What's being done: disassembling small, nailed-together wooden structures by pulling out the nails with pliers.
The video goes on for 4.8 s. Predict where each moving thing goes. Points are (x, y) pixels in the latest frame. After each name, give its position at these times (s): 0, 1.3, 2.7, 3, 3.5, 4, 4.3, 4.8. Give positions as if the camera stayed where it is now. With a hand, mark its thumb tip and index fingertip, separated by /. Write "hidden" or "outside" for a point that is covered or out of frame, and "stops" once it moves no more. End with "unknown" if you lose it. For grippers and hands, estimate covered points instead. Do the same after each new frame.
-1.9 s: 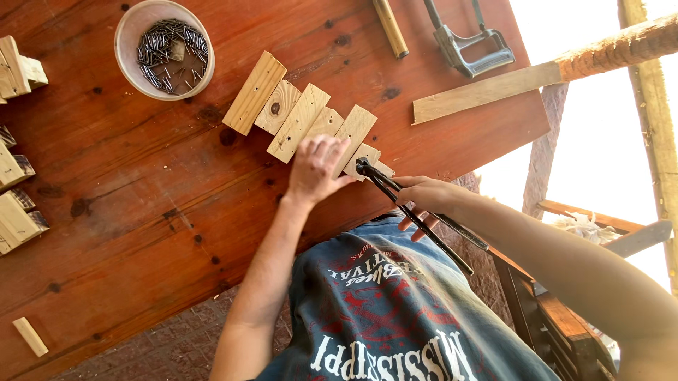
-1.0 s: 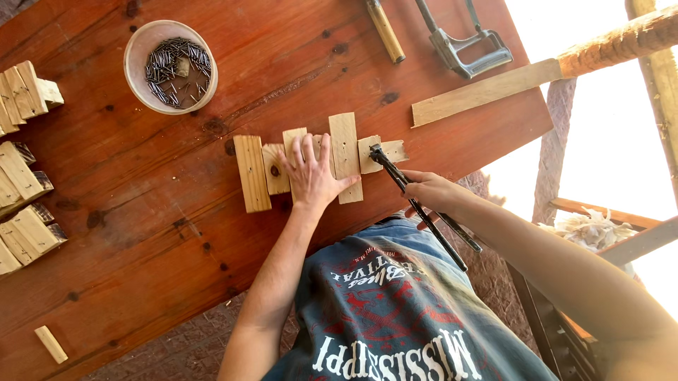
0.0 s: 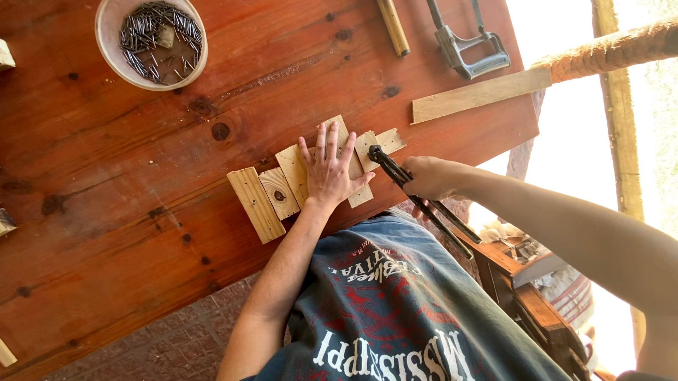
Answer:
black long-handled pincers: (413, 190) (411, 170) (410, 172) (420, 174) (430, 171) (419, 165) (439, 159) (457, 169)
right hand: (407, 191)/(403, 185) (398, 167)/(396, 169) (396, 167)/(391, 171) (402, 169)/(391, 172) (414, 165)/(402, 165) (412, 165)/(400, 167) (420, 160)/(406, 159) (456, 169)/(434, 166)

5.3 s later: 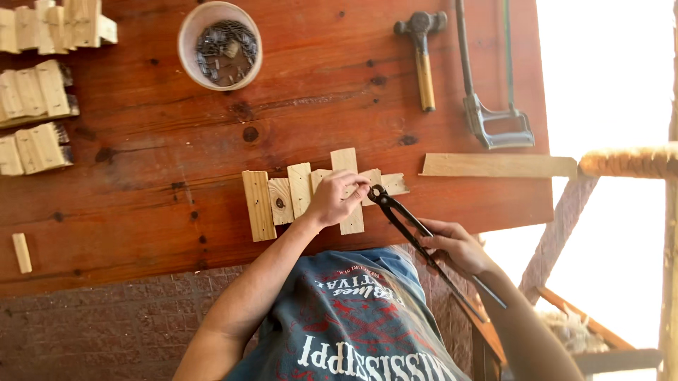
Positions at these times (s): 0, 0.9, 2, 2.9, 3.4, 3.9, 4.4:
black long-handled pincers: (422, 238) (361, 228) (324, 201) (389, 213) (427, 213) (415, 162) (418, 157)
small wooden block: (371, 182) (371, 182) (371, 182) (371, 182) (373, 187) (373, 191) (333, 209)
small metal nail: (369, 187) (293, 204) (216, 67) hidden hidden hidden hidden
left hand: (367, 188)/(371, 180) (290, 203)/(294, 205) (210, 67)/(217, 70) (337, 196)/(336, 192) (376, 205)/(376, 170) (383, 208)/(375, 174) (347, 227)/(319, 190)
right hand: (425, 245)/(409, 226) (356, 235)/(339, 226) (315, 206)/(308, 191) (378, 217)/(382, 191) (423, 213)/(420, 190) (408, 174)/(420, 163) (355, 203)/(354, 191)

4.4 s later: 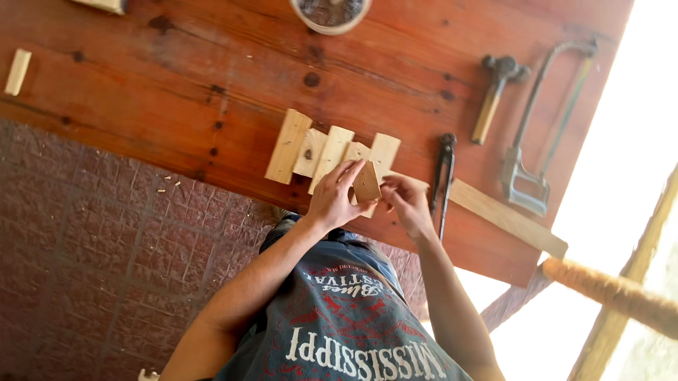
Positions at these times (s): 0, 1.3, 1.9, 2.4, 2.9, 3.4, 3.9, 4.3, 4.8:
small wooden block: (367, 183) (72, 134) (33, 80) stops
left hand: (371, 205)/(366, 159) (69, 153)/(73, 151) outside/(5, 93) (59, 123)/(59, 123) (234, 205)/(242, 203) (332, 216)/(334, 215) (395, 200)/(400, 194) (411, 190)/(415, 180) (372, 174)/(365, 152)
right hand: (386, 188)/(389, 179) (71, 124)/(77, 119) (41, 74)/(55, 71) (99, 122)/(106, 123) (256, 205)/(258, 199) (348, 227)/(351, 223) (421, 210)/(433, 205) (425, 211)/(447, 204) (440, 192)/(434, 188)

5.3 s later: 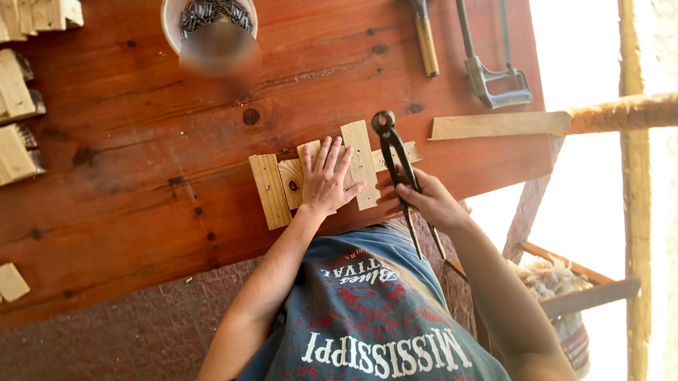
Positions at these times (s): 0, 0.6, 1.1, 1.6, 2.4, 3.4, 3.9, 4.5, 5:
black long-handled pincers: (403, 175) (416, 211) (409, 205) (416, 198) (413, 209) (424, 199) (414, 191) (424, 199) (420, 197)
right hand: (396, 184)/(388, 162) (405, 214)/(394, 195) (387, 208)/(382, 201) (389, 201)/(388, 195) (390, 196)/(398, 204) (397, 193)/(405, 202) (381, 182)/(385, 189) (399, 189)/(398, 192) (393, 189)/(389, 189)

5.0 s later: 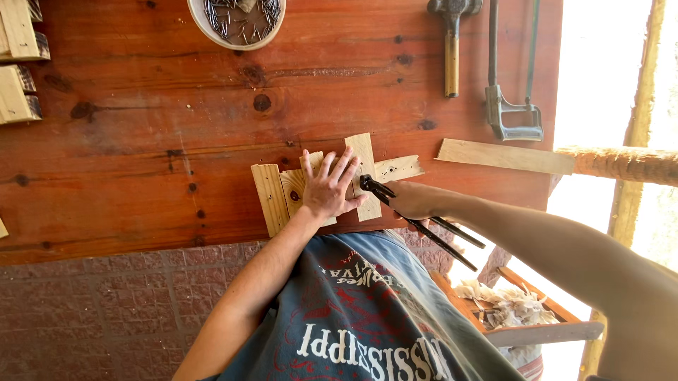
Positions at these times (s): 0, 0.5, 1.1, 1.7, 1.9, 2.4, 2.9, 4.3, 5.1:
black long-handled pincers: (415, 215) (410, 221) (434, 229) (404, 241) (394, 234) (394, 227) (411, 227) (427, 153) (422, 154)
flat wooden slat with nail holes: (363, 177) (363, 177) (363, 177) (363, 177) (363, 177) (363, 177) (363, 178) (325, 143) (290, 170)
small metal nail: hidden hidden (357, 171) (362, 186) (346, 179) (215, 24) hidden hidden hidden
left hand: (363, 196)/(357, 161) (365, 195)/(357, 161) (362, 198)/(359, 160) (358, 183)/(365, 182) (346, 170)/(348, 175) (226, 32)/(238, 38) (357, 153)/(350, 133) (299, 175)/(291, 174) (251, 194)/(249, 188)
right hand: (391, 205)/(387, 203) (394, 209)/(387, 206) (408, 221)/(398, 222) (399, 247)/(380, 233) (393, 242)/(370, 221) (386, 230)/(381, 230) (401, 231)/(398, 210) (420, 167)/(426, 162) (371, 162)/(371, 154)

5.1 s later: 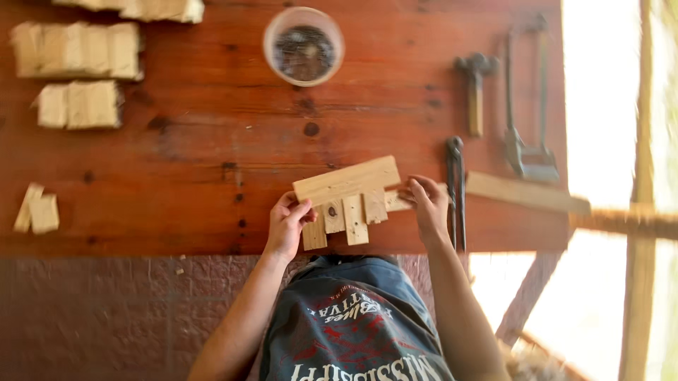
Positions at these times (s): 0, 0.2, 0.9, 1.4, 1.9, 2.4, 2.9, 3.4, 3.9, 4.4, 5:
black long-handled pincers: (457, 190) (457, 190) (457, 190) (457, 190) (457, 190) (457, 190) (454, 188) (458, 196) (460, 196) (400, 232) (408, 251)
flat wooden slat with nail holes: (346, 181) (321, 178) (176, 224) (75, 217) (68, 217) stops
left hand: (309, 199)/(307, 194) (287, 200)/(284, 194) (187, 258)/(186, 261) (87, 255)/(94, 259) (84, 255)/(88, 268) (225, 227)/(220, 228) (412, 240)/(405, 240) (437, 237)/(432, 240) (394, 228)/(388, 228) (366, 218)/(359, 193) (370, 226)/(369, 180)
right hand: (416, 182)/(415, 176) (378, 167)/(370, 167) (205, 196)/(198, 180) (92, 192)/(88, 174) (126, 212)/(131, 204) (302, 231)/(305, 223) (442, 228)/(463, 219) (448, 222)/(449, 227) (453, 203)/(451, 189) (396, 232)/(393, 217) (397, 248)/(398, 245)

